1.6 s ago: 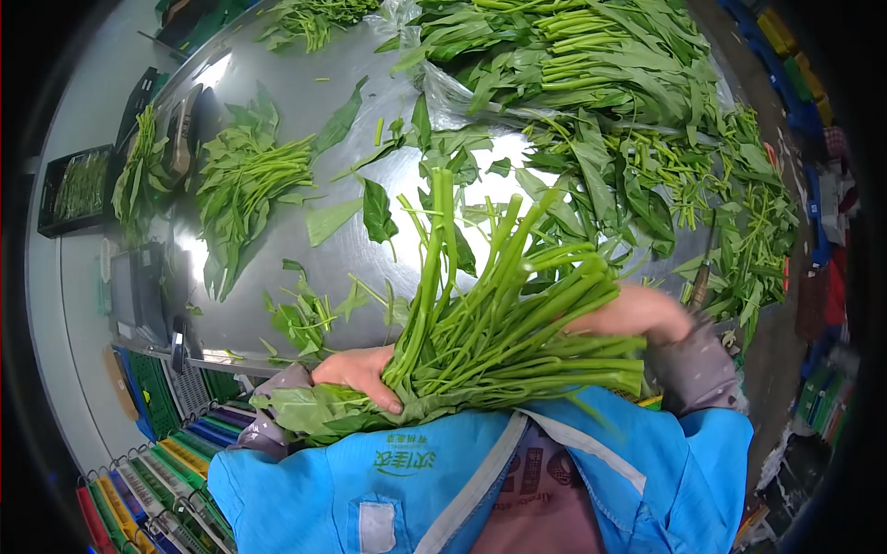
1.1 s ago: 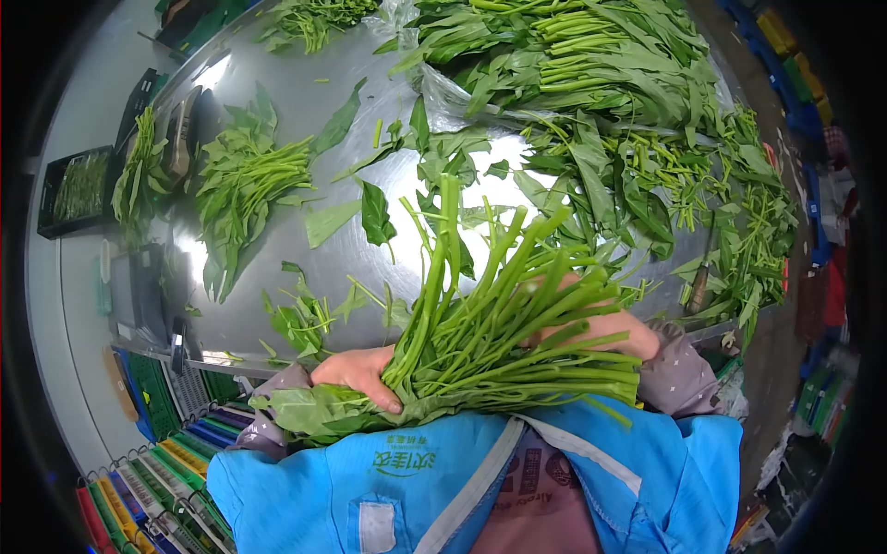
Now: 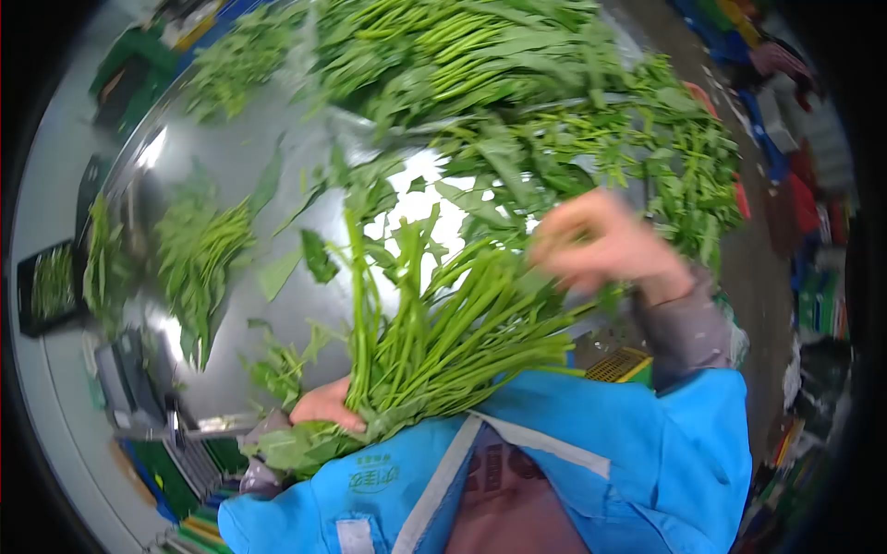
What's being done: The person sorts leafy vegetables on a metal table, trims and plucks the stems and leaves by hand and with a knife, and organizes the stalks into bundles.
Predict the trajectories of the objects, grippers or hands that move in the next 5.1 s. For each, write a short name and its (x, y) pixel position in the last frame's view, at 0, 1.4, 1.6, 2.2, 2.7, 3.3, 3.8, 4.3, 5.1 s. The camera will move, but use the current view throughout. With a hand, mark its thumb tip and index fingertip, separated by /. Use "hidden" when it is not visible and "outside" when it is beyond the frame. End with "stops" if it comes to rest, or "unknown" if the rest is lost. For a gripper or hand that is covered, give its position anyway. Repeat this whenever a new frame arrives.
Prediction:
bunch of water spinach: (416, 353) (422, 353) (409, 351) (392, 378) (390, 380) (377, 379) (369, 178) (395, 264) (396, 266)
left hand: (365, 432)/(388, 375) (364, 428)/(384, 371) (364, 427)/(390, 370) (388, 431)/(417, 385) (386, 427)/(422, 361) (359, 390)/(381, 316) (292, 331)/(370, 291) (408, 336)/(443, 320) (418, 339)/(433, 316)
right hand: (554, 258)/(544, 251) (629, 150)/(613, 127) (602, 220)/(590, 190) (475, 323)/(478, 182) (444, 267)/(398, 200) (473, 276)/(444, 189) (405, 378)/(367, 377) (498, 321)/(492, 292) (491, 302)/(502, 290)

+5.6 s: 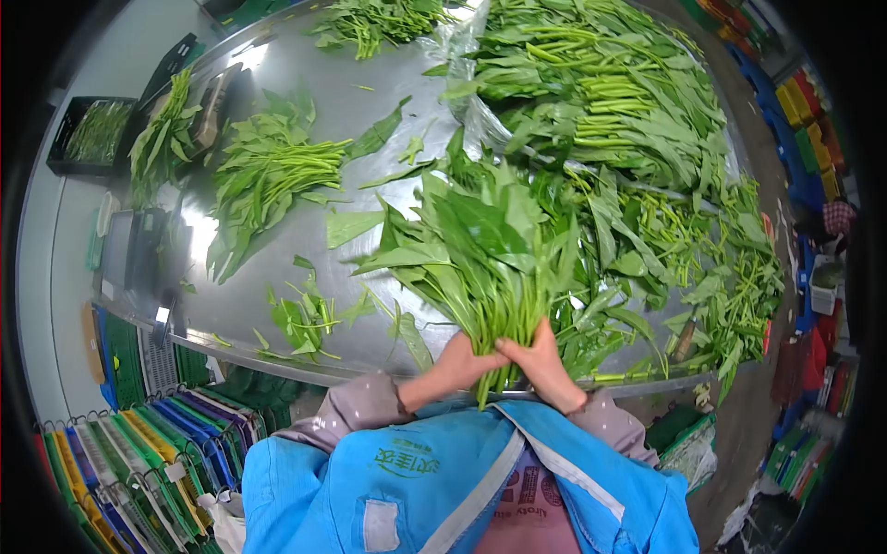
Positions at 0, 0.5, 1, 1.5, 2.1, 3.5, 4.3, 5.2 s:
bunch of water spinach: (492, 270) (492, 272) (488, 265) (487, 266) (433, 230) (385, 219) (250, 171) (254, 148)
left hand: (510, 359)/(506, 323) (490, 347)/(497, 332) (520, 356)/(521, 325) (514, 370)/(524, 342) (345, 254)/(349, 235) (304, 239)/(293, 221) (305, 182)/(289, 156) (326, 191)/(322, 186)
right hand: (507, 340)/(519, 314) (539, 329)/(520, 321) (523, 346)/(530, 332) (518, 339)/(526, 353) (587, 292)/(580, 280) (570, 289)/(568, 283) (553, 274)/(549, 266) (577, 61)/(566, 35)

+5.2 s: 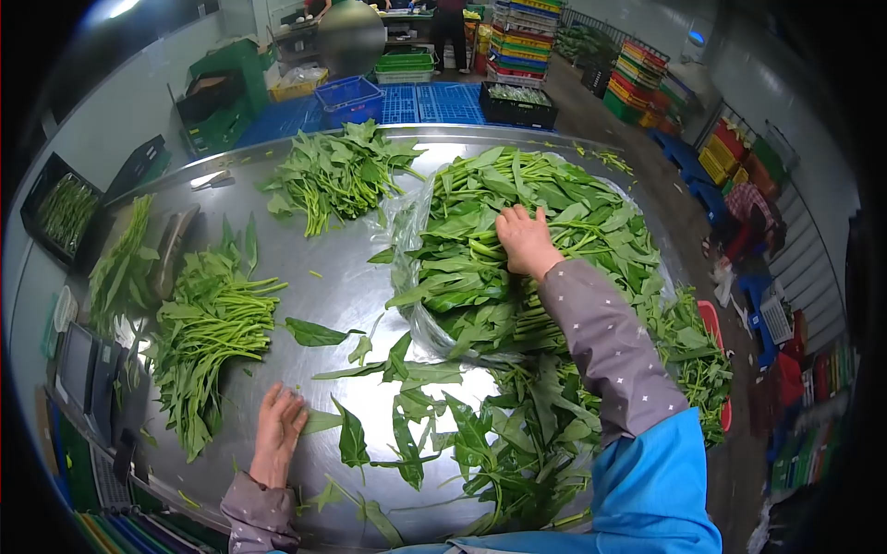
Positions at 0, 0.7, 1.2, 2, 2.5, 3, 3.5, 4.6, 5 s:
bunch of water spinach: hidden hidden (546, 253) (677, 180) (601, 267) (572, 233) (541, 231) (485, 177) (501, 161)
left hand: (286, 396)/(279, 383) (330, 421)/(326, 408) (341, 427)/(336, 415) (349, 431)/(347, 420) (358, 434)/(356, 424) (357, 436)/(357, 426) (355, 436)/(356, 427) (348, 437)/(351, 428) (348, 438)/(352, 429)
right hand: (516, 249)/(506, 222) (576, 242)/(568, 204) (545, 272)/(524, 226) (659, 191)/(660, 163) (586, 266)/(579, 263) (566, 240)/(545, 218) (519, 232)/(507, 224) (488, 188)/(470, 164) (499, 175)/(480, 148)

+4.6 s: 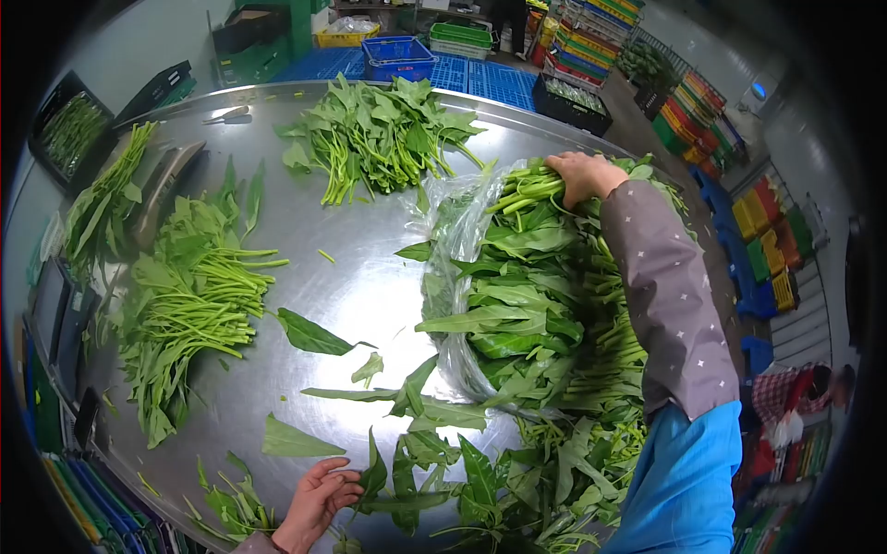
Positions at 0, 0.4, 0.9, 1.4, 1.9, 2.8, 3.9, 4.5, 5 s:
bunch of water spinach: (568, 187) (604, 178) (798, 167) (439, 534) outside (467, 550) (375, 517) (407, 548) outside
wooden-handled knife: (636, 518) (636, 518) (636, 518) (636, 518) (636, 518) (636, 518) (563, 547) (507, 527) (527, 533)
left hand: (339, 476)/(344, 463) (339, 477)/(345, 464) (344, 482)/(347, 468) (226, 490)/(208, 447) outside/(529, 521) outside/(493, 522) (433, 540)/(422, 510) outside/(449, 550) outside/(484, 549)
right hand: (570, 202)/(552, 166) (599, 194)/(582, 153) unknown

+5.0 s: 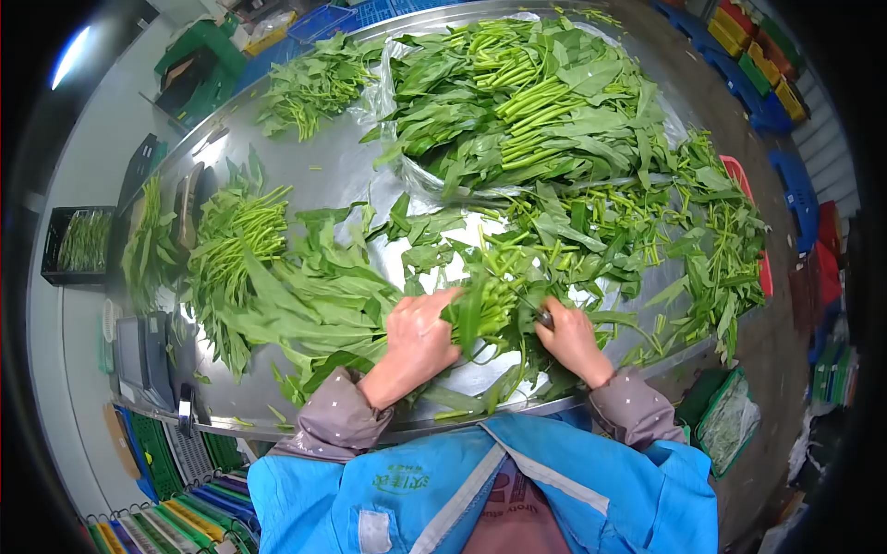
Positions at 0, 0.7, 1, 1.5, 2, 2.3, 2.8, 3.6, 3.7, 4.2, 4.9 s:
bunch of water spinach: (395, 316) (373, 346) (339, 305) (415, 274) (461, 295) (482, 288) (472, 284) (358, 312) (357, 319) (369, 333) (374, 345)
wooden-handled knife: (534, 307) (479, 337) (527, 315) (614, 271) stops
left hand: (464, 327)/(458, 295) (356, 362)/(391, 324) (333, 296)/(341, 260) (451, 227)/(442, 209) (454, 246)/(414, 205) (476, 328)/(470, 289) (493, 336)/(484, 293) (341, 313)/(377, 285) (345, 315)/(381, 291) (365, 326)/(407, 297) (365, 342)/(423, 312)
right hand: (542, 324)/(548, 315) (477, 355)/(479, 340) (592, 285)/(594, 289) (524, 329)/(535, 244) (491, 295)/(472, 278) (487, 285)/(486, 266) (543, 269)/(512, 255) (555, 289)/(552, 275) (544, 290)/(543, 273) (451, 324)/(448, 279) (474, 311)/(469, 288)

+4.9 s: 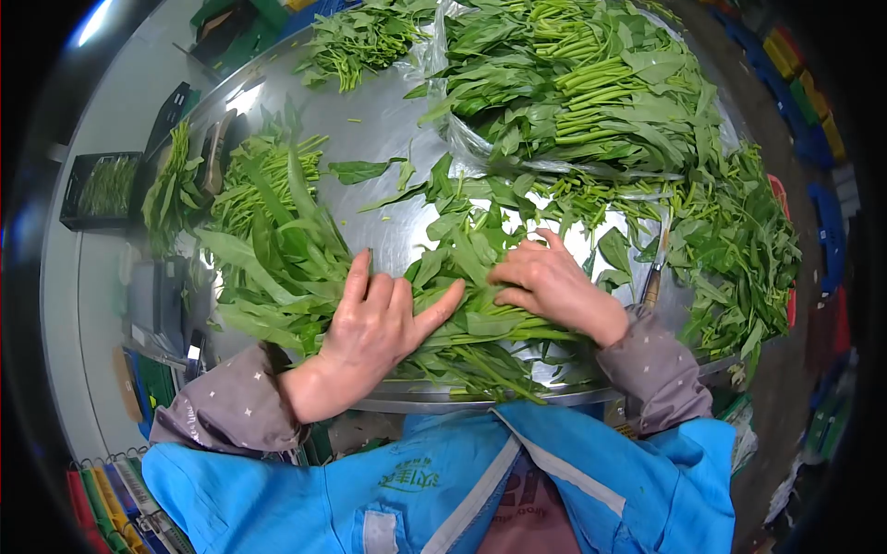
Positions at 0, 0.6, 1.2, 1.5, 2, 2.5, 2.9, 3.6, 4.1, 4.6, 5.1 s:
bunch of water spinach: (402, 312) (405, 326) (402, 290) (401, 282) (394, 287) (377, 285) (385, 284) (384, 277) (373, 276) (401, 279) (403, 290)
left hand: (393, 307)/(461, 281) (391, 326)/(458, 299) (361, 279)/(396, 248) (351, 280)/(384, 247) (345, 288)/(376, 256) (341, 292)/(362, 257) (361, 304)/(367, 252) (356, 308)/(357, 259) (357, 320)/(364, 278) (398, 328)/(405, 290) (398, 343)/(407, 305)
right hand: (512, 287)/(511, 262) (536, 273)/(535, 258) (534, 303)/(504, 296) (612, 231)/(603, 239) (569, 229)/(559, 226) (615, 263)/(607, 258) (516, 304)/(516, 294) (594, 335)/(598, 283) (688, 219)/(672, 225) (433, 324)/(436, 317) (520, 215)/(519, 187)

